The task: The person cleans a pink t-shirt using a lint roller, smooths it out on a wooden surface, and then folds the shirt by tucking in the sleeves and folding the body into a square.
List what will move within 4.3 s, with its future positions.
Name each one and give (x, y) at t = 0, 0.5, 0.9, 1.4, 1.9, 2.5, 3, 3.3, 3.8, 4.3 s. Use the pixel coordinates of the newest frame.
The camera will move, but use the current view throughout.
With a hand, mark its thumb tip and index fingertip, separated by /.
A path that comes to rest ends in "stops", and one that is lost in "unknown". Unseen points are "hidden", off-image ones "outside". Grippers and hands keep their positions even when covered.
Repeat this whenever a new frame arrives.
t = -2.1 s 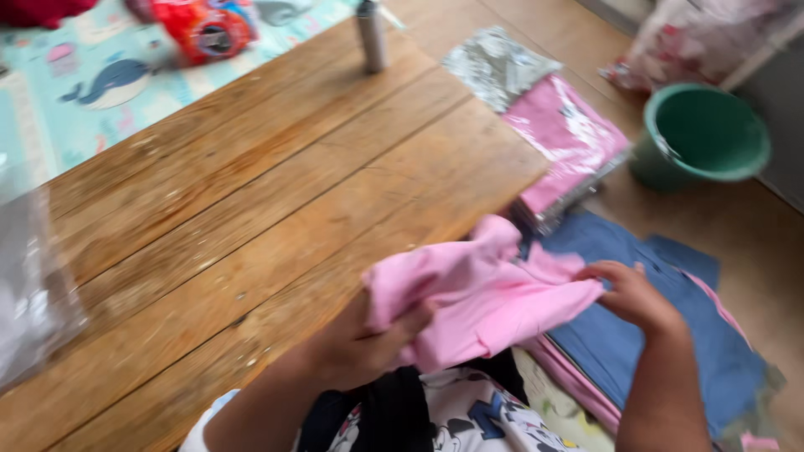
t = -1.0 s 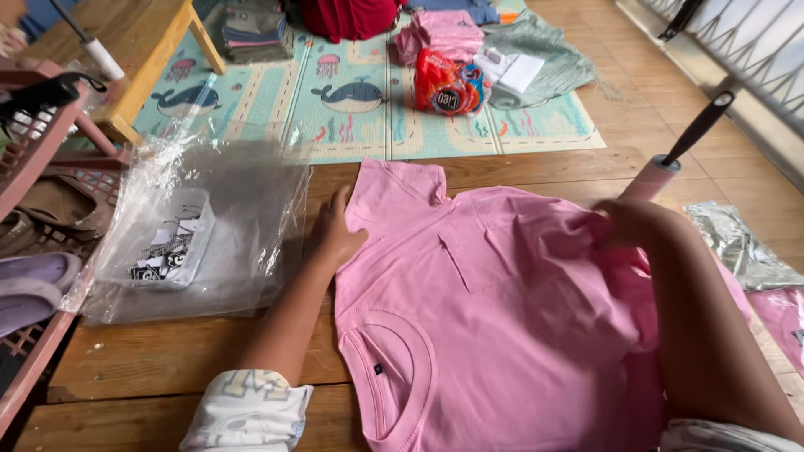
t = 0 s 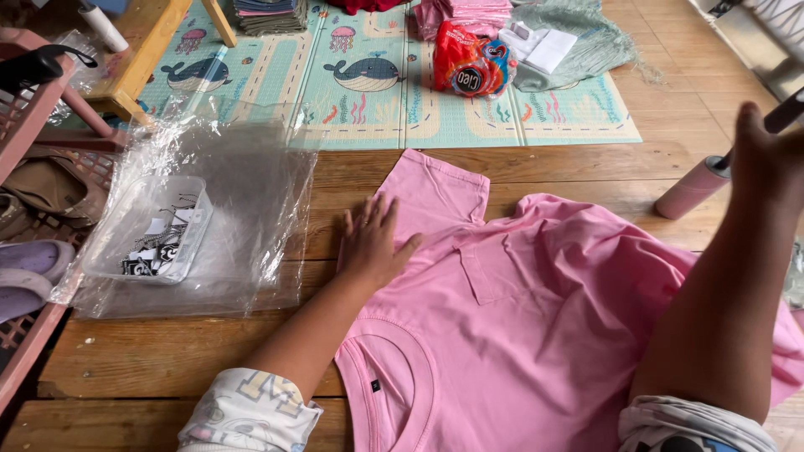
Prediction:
pink t-shirt: (521, 320) (521, 320) (521, 320) (521, 320) (521, 320) (521, 320) (539, 341) (525, 303) (530, 267) (530, 267)
lint roller with dark handle: (716, 169) (616, 125) (422, 223) (436, 191) (493, 159) (502, 164) (585, 248) (581, 206) (500, 259) (540, 441)
left hand: (422, 234)/(396, 197) (415, 235)/(369, 197) (413, 265)/(352, 215) (413, 261)/(353, 210) (412, 260)/(353, 209) (412, 259)/(354, 210) (456, 439)/(464, 319) (376, 262)/(407, 220) (414, 264)/(406, 226) (408, 260)/(403, 225)
right hand: (737, 104)/(777, 121) (643, 155)/(614, 123) (453, 236)/(455, 222) (461, 215)/(460, 205) (502, 187)/(505, 179) (507, 195)/(519, 176) (614, 280)/(609, 270) (596, 241)/(587, 227) (538, 281)/(518, 260) (568, 415)/(532, 410)

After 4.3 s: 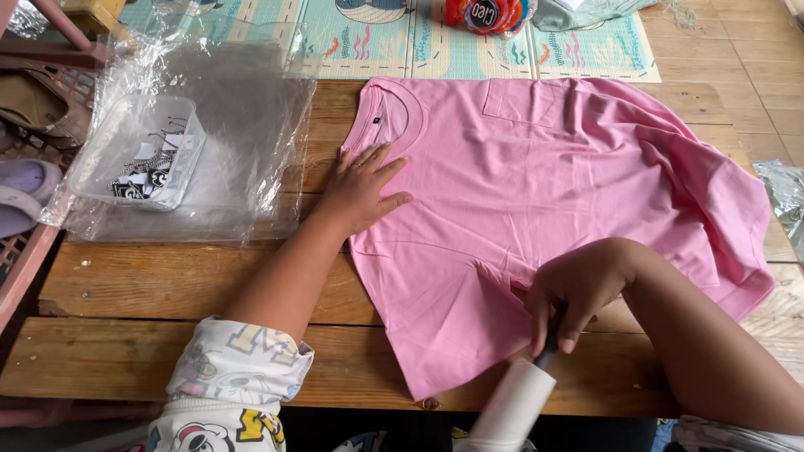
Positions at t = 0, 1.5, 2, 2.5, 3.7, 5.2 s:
pink t-shirt: (534, 195) (534, 195) (534, 195) (534, 195) outside (513, 244)
lint roller with dark handle: (533, 374) (686, 185) outside outside stops
left hand: (412, 196)/(407, 160) (374, 248)/(372, 171) (341, 266)/(339, 191) (313, 294)/(270, 287) outside (292, 375)/(262, 353)
right hand: (565, 349)/(530, 344) (785, 167)/(775, 132) outside (775, 267)/outside outside unknown

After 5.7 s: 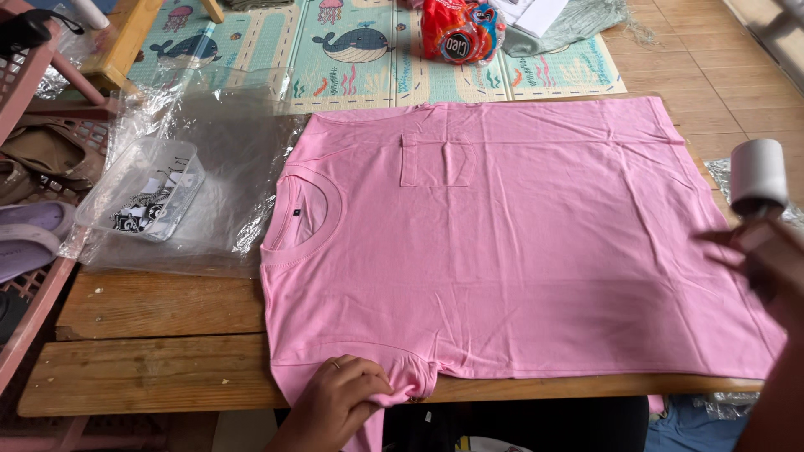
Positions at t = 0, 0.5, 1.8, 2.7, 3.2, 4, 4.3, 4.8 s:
lint roller with dark handle: (759, 201) (694, 211) (353, 205) (373, 140) (420, 141) (426, 131) (435, 237) (479, 244)
left hand: (391, 401)/(390, 394) (355, 341)/(348, 304) (346, 375)/(283, 295) (345, 372)/(285, 296) (344, 375)/(286, 295) (353, 212)/(349, 185) (352, 212)/(348, 184) (360, 212)/(347, 181)
right hand: (758, 252)/(743, 244) (684, 270)/(693, 255) (397, 202)/(393, 205) (419, 151)/(412, 153) (460, 158)/(450, 153) (458, 151)/(456, 146) (468, 222)/(457, 220) (518, 218)/(508, 224)

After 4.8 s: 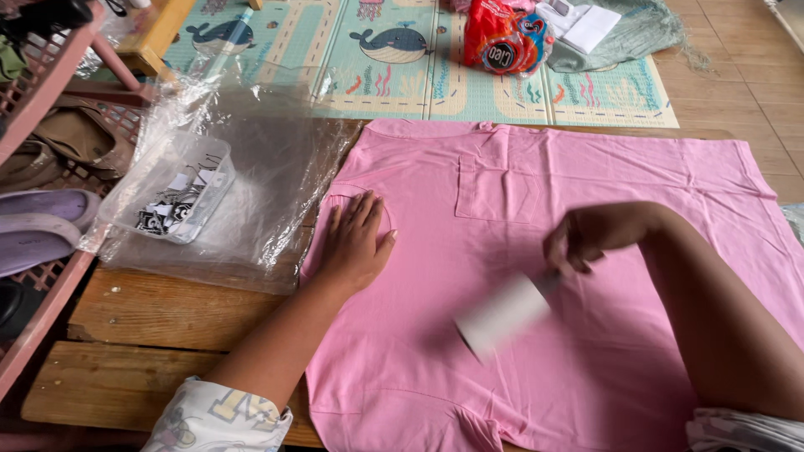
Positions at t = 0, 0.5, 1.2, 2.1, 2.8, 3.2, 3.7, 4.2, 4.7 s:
lint roller with dark handle: (530, 296) (540, 166) (542, 162) (618, 330) (626, 320) (603, 187) (602, 177) (656, 265) (686, 313)
left hand: (393, 234)/(380, 200) (397, 239)/(385, 202) (425, 272)/(418, 220) (422, 270)/(417, 220) (421, 270)/(418, 220) (421, 270)/(418, 219) (419, 264)/(411, 227) (399, 237)/(368, 248) (380, 246)/(387, 248)
right hand: (566, 262)/(553, 266) (568, 185)/(568, 180) (568, 183)/(569, 177) (659, 287)/(635, 296) (662, 293)/(647, 292) (646, 205)/(643, 209) (638, 199)/(635, 198) (697, 257)/(693, 260) (722, 286)/(712, 289)

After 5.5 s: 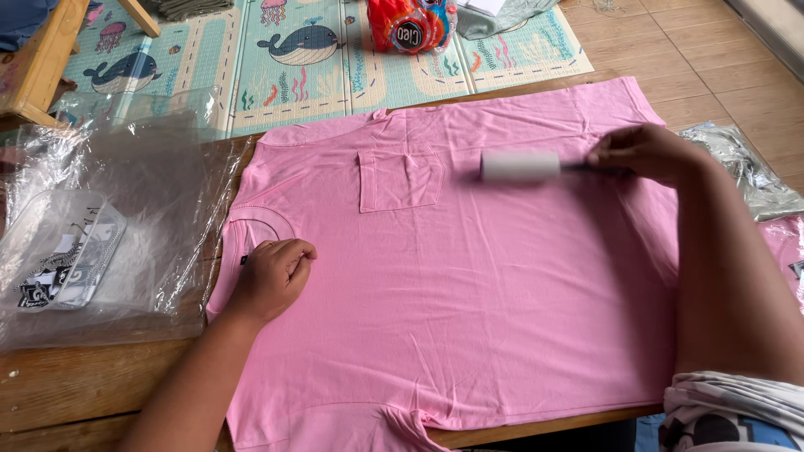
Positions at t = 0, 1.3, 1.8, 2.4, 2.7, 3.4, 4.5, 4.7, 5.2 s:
lint roller with dark handle: (553, 167) (613, 185) (661, 251) (698, 260) (636, 124) (626, 121) (688, 179) (668, 116) (676, 152)
left hand: (303, 259)/(309, 260) (319, 261)/(317, 230) stops
right hand: (591, 163)/(595, 167) (665, 171)/(662, 173) (694, 213)/(688, 216) (727, 217)/(721, 221) (691, 129)/(696, 135) (682, 128)/(688, 138) (739, 149)/(764, 165) (742, 112)/(766, 136) (739, 133)/(765, 151)

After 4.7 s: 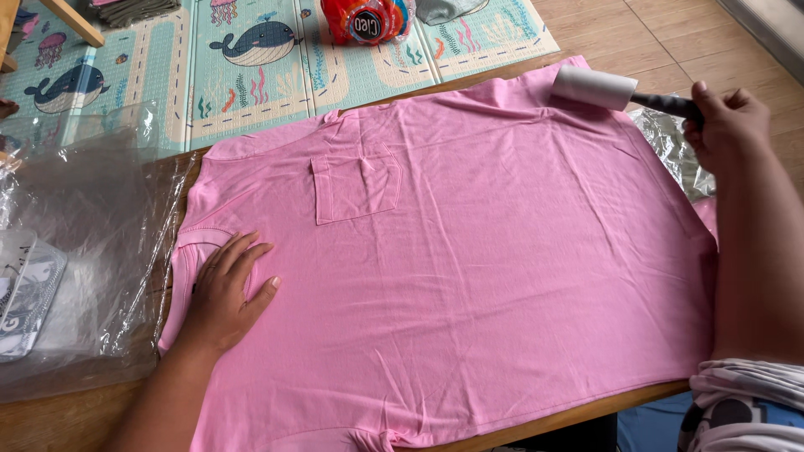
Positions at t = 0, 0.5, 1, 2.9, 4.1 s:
pink t-shirt: (432, 264) (432, 264) (432, 264) outside (368, 210)
lint roller with dark handle: (626, 94) (636, 131) (714, 228) (796, 21) (373, 179)
left hand: (274, 281)/(270, 247) (274, 281)/(270, 247) (273, 283)/(268, 248) outside (300, 333)/(302, 332)
right hand: (697, 85)/(721, 108) (696, 106)/(722, 123) (715, 162)/(737, 168) outside (403, 214)/(401, 210)

